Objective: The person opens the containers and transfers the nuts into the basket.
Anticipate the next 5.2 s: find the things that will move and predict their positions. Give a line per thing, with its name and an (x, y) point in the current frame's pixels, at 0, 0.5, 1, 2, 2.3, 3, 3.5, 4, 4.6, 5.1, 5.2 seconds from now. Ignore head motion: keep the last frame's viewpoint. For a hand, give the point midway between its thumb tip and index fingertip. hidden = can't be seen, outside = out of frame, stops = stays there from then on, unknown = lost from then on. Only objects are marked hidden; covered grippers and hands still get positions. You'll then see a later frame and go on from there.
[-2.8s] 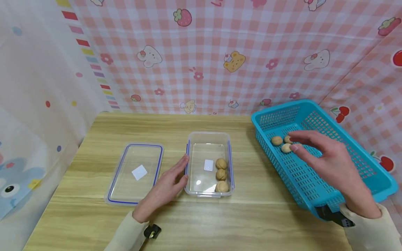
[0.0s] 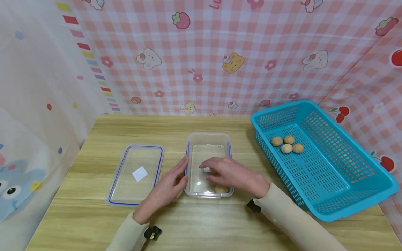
light brown walnut: hidden hidden (212, 162) (209, 163) (208, 162) (211, 161) (220, 158) (238, 160) (263, 155) (286, 147) (289, 145)
right hand: (202, 170) (207, 162) (209, 160) (204, 163) (204, 161) (207, 161) (216, 159) (233, 159) (258, 157) (278, 147) (281, 145)

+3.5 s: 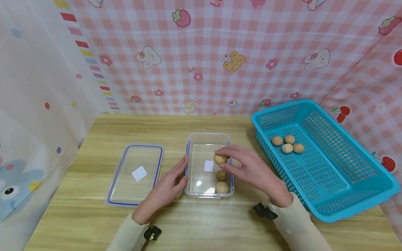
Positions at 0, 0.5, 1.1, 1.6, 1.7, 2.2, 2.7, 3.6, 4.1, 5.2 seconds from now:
light brown walnut: (220, 158) (239, 160) (264, 156) (286, 148) (289, 146) (304, 132) (308, 127) (301, 131) (300, 137) (300, 140)
right hand: (216, 159) (234, 160) (259, 157) (279, 148) (282, 146) (298, 132) (300, 126) (293, 129) (292, 134) (295, 133)

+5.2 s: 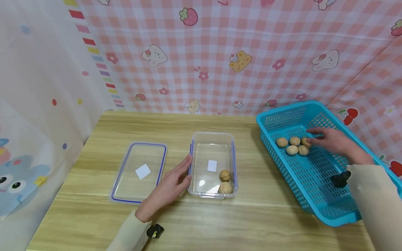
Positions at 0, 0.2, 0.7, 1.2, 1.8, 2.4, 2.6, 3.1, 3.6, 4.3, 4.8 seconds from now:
darker brown walnut: (225, 175) (225, 175) (225, 175) (225, 175) (225, 175) (225, 175) (225, 175) (225, 175) (225, 175) (220, 178) (217, 180)
right hand: (301, 134) (304, 133) (306, 130) (303, 133) (292, 141) (261, 155) (249, 160) (228, 165) (215, 172) (215, 172) (205, 176)

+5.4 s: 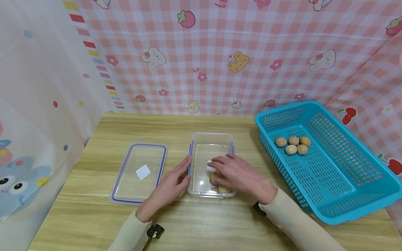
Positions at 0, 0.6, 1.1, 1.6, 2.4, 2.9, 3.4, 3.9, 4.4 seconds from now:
darker brown walnut: (215, 178) (215, 178) (214, 179) (214, 177) (225, 170) (240, 163) (258, 161) (280, 152) (295, 141)
right hand: (209, 171) (209, 177) (209, 177) (209, 175) (219, 170) (234, 162) (251, 160) (271, 152) (288, 141)

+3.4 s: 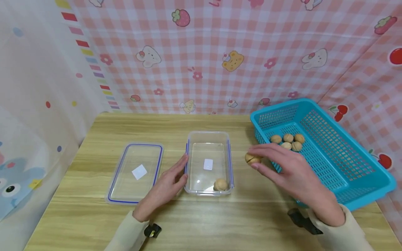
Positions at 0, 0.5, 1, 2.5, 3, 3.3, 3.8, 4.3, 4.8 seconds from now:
darker brown walnut: (253, 158) (275, 149) (290, 137) (281, 139) (278, 144) (278, 148) (279, 150) (280, 152) (281, 153)
right hand: (247, 158) (267, 149) (283, 138) (274, 137) (270, 142) (270, 144) (270, 146) (270, 148) (277, 142)

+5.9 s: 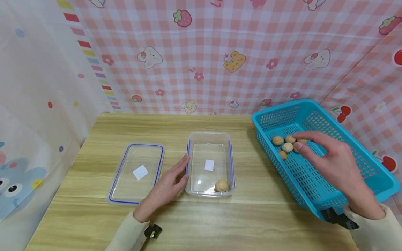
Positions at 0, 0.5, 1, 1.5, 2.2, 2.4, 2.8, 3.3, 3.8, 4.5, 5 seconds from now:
right hand: (289, 140) (266, 151) (242, 159) (222, 168) (211, 173) (210, 174) (210, 177) (212, 182) (215, 186) (211, 182) (213, 177)

